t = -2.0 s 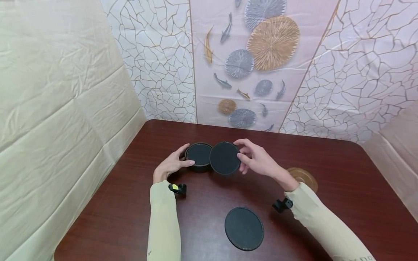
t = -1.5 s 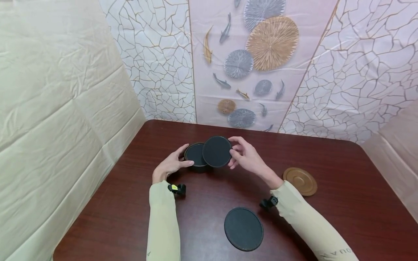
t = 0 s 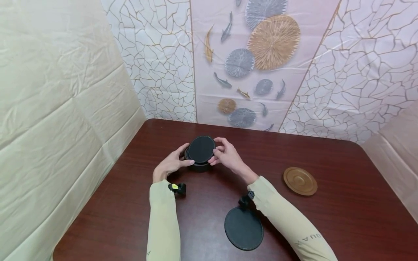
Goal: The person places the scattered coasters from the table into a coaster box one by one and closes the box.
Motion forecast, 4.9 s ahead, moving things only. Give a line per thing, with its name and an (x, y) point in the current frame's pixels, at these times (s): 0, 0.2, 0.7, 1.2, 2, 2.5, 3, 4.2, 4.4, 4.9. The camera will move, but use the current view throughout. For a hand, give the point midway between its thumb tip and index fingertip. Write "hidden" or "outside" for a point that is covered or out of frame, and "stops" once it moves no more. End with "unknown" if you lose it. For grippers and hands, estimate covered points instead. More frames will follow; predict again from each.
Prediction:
right hand: (216, 145) (215, 146) (214, 148) (215, 150) (224, 164) (228, 176) (234, 188) (242, 211) stops

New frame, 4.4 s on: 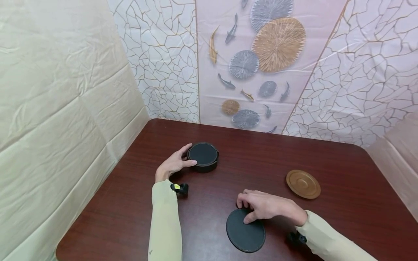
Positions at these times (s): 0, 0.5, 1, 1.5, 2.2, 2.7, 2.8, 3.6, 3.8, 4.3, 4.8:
round black coaster: (246, 231) (246, 230) (246, 225) (243, 220) (235, 200) (223, 174) (221, 171) (213, 151) (212, 149) (205, 150) (204, 152)
right hand: (245, 214) (246, 213) (247, 209) (244, 203) (241, 186) (236, 165) (234, 161) (229, 145) (226, 144) (220, 145) (219, 147)

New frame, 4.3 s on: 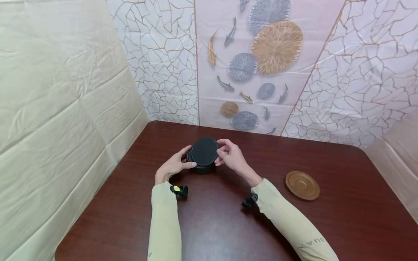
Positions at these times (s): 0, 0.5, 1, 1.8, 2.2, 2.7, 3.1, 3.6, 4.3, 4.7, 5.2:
right hand: (220, 147) (218, 149) (216, 152) (221, 153) (232, 155) (242, 160) (253, 166) (270, 169) (292, 173) (302, 177) (308, 180)

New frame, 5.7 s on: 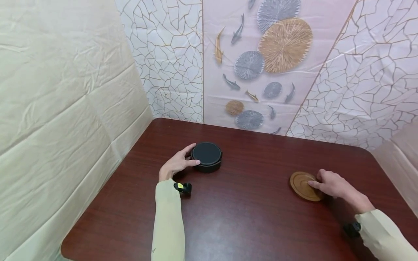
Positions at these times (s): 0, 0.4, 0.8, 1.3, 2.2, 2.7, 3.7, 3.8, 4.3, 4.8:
round brown wooden coaster: (307, 186) (308, 184) (311, 182) (308, 182) (291, 175) (275, 165) (244, 151) (242, 150) (229, 146) (216, 146)
right hand: (315, 183) (316, 180) (313, 173) (308, 169) (295, 162) (282, 154) (256, 145) (253, 144) (241, 142) (230, 142)

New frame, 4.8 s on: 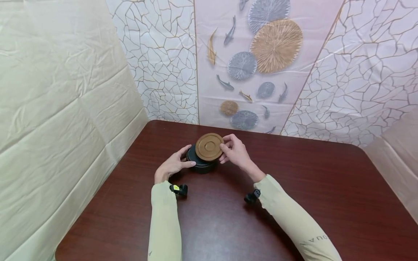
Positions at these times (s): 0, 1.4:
round brown wooden coaster: (210, 146) (201, 152)
right hand: (224, 142) (216, 151)

